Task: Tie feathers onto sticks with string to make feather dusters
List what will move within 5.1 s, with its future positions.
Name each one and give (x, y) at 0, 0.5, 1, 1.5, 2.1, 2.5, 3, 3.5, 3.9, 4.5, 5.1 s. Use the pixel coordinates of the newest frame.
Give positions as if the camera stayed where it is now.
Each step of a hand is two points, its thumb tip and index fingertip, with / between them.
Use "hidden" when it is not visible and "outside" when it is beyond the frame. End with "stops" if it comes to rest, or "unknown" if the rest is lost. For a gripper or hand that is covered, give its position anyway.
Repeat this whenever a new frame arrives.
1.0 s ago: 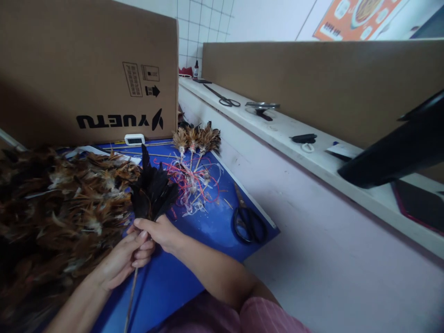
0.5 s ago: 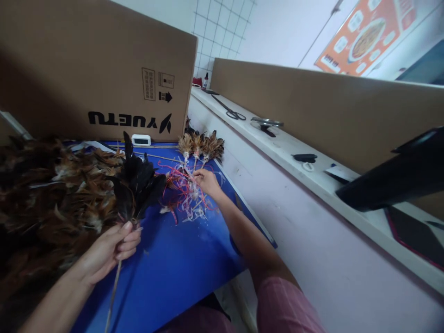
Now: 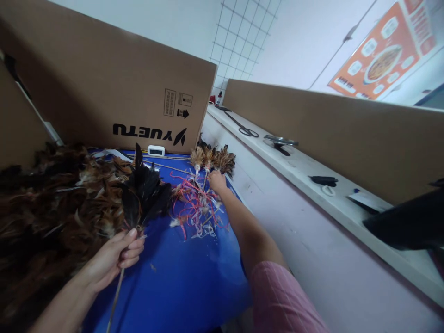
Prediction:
black feather bunch on a stick: (133, 228) (135, 229) (133, 229) (129, 229) (128, 229) (129, 231) (130, 231) (130, 230) (131, 232) (130, 234) (132, 238)
white string: hidden hidden hidden hidden hidden hidden (209, 197) (225, 147) (166, 211) (152, 242) (140, 238)
red string: (199, 192) (221, 165) (227, 161) (191, 229) stops
left hand: (139, 231)/(134, 243) (140, 232)/(134, 243) (137, 232)/(127, 245) (136, 231)/(125, 242) (136, 230)/(126, 242) (135, 230)/(125, 242) (135, 230)/(124, 241) (134, 228)/(123, 242) (137, 230)/(126, 242) (139, 231)/(130, 243) (143, 237)/(136, 248)
right hand: (209, 178)/(207, 179) (226, 148)/(226, 152) (224, 144)/(226, 150) (201, 213)/(202, 218) (216, 175)/(213, 179) (212, 186)/(209, 187) (208, 191)/(207, 192) (221, 138)/(226, 140) (167, 215)/(171, 216) (156, 238)/(159, 240) (145, 238)/(149, 236)

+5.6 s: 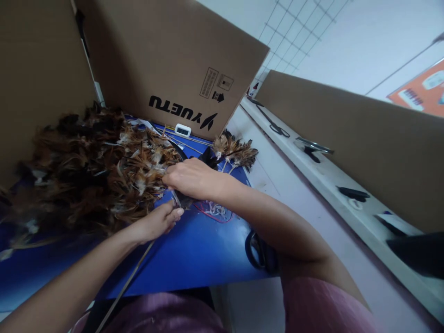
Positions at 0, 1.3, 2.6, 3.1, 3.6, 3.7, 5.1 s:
black feather bunch on a stick: (178, 205) (192, 220) (178, 211) (199, 241) (184, 208) (184, 209) (181, 206)
white string: (175, 197) (183, 220) (185, 215) (207, 236) (185, 215) (181, 211) (186, 208)
left hand: (187, 211)/(176, 217) (195, 220)/(181, 233) (181, 214)/(176, 217) (203, 243)/(193, 244) (195, 212)/(175, 218) (194, 209)/(177, 215) (181, 211)/(179, 212)
right hand: (170, 182)/(172, 188) (174, 217)/(179, 226) (198, 221)/(190, 224) (207, 230)/(212, 233) unknown

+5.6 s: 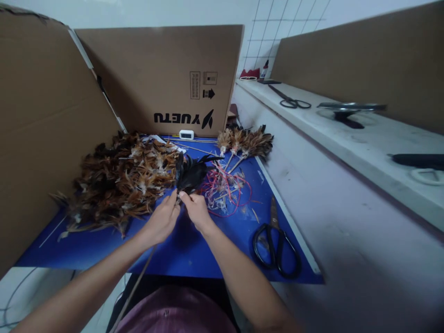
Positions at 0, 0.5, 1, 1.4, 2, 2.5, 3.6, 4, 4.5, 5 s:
black feather bunch on a stick: (180, 195) (176, 198) (175, 199) (175, 198) (175, 198) (175, 198) (173, 202) (171, 203) (172, 198) (174, 200)
white string: (179, 195) (175, 198) (175, 199) (174, 199) (172, 199) (171, 200) (173, 202) (171, 203) (172, 198) (174, 200)
left hand: (178, 205)/(181, 191) (170, 203)/(175, 201) (172, 206)/(177, 204) (170, 202)/(168, 209) (164, 199)/(163, 207) (161, 197)/(160, 203) (170, 208)/(176, 210) (170, 204)/(175, 208) (173, 201)/(175, 204) (176, 207)/(175, 201)
right hand: (181, 192)/(187, 207) (181, 192)/(187, 207) (179, 192)/(188, 205) (178, 193)/(188, 207) (179, 193)/(188, 207) (178, 194)/(188, 207) (176, 196)/(189, 210) (175, 199)/(179, 215) (177, 200)/(177, 209) (177, 198)/(183, 208)

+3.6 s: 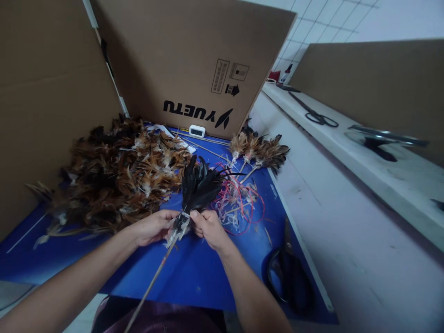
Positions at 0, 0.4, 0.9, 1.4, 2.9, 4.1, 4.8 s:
black feather bunch on a stick: (185, 215) (184, 217) (183, 210) (188, 214) (181, 217) (177, 226) (176, 227)
white string: (185, 215) (184, 217) (183, 210) (188, 214) (180, 217) (178, 225) (177, 228)
left hand: (181, 224)/(186, 223) (184, 221)/(188, 225) (186, 214)/(186, 216) (191, 225)/(188, 215) (166, 220)/(171, 221) (176, 224)/(175, 229) (176, 226)/(173, 229)
right hand: (192, 211)/(202, 227) (189, 214)/(190, 231) (191, 213)/(188, 224) (191, 212)/(195, 223) (184, 215)/(199, 224) (184, 227)/(185, 238) (185, 233)/(182, 239)

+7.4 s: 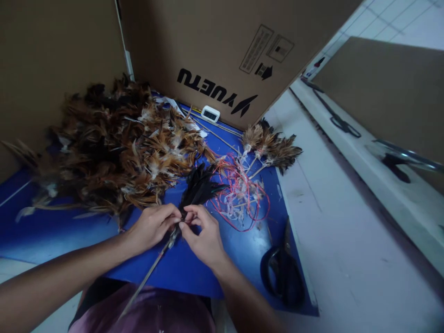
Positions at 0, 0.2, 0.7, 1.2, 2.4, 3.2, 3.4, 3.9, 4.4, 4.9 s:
black feather bunch on a stick: (180, 219) (180, 219) (181, 219) (181, 219) (176, 210) (173, 208) stops
white string: (180, 220) (180, 219) (181, 219) (181, 219) (176, 210) (173, 208) stops
left hand: (177, 216)/(179, 220) (178, 217)/(177, 221) (176, 216)/(177, 222) (182, 215)/(176, 218) (167, 219)/(171, 224) (158, 222)/(169, 226) (158, 222)/(168, 227) (160, 218)/(172, 221) stops
right hand: (184, 224)/(183, 211) (186, 221)/(180, 213) (187, 218)/(181, 221) (188, 222)/(186, 223) (181, 213)/(174, 210) (177, 211)/(170, 208) (177, 210)/(170, 208) (181, 212)/(177, 209) (177, 209)/(169, 204) (176, 210)/(173, 208)

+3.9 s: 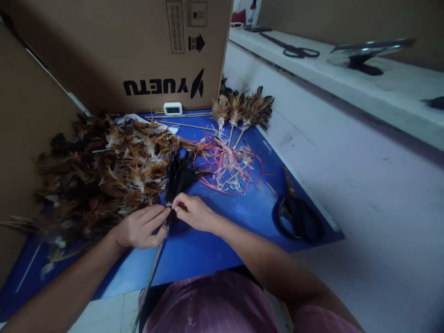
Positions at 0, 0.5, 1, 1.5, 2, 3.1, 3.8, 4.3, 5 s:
left hand: (161, 224)/(172, 222) (160, 227)/(171, 227) (160, 225)/(169, 224) (162, 226)/(170, 226) (162, 226)/(170, 223) (162, 222)/(171, 223) (165, 212)/(169, 211) (166, 208)/(170, 206) (165, 204)/(167, 206)
right hand: (178, 211)/(173, 210) (172, 209)/(163, 209) (173, 211)/(168, 210) (174, 208)/(161, 205) (174, 210)/(168, 209) (175, 210)/(171, 210) stops

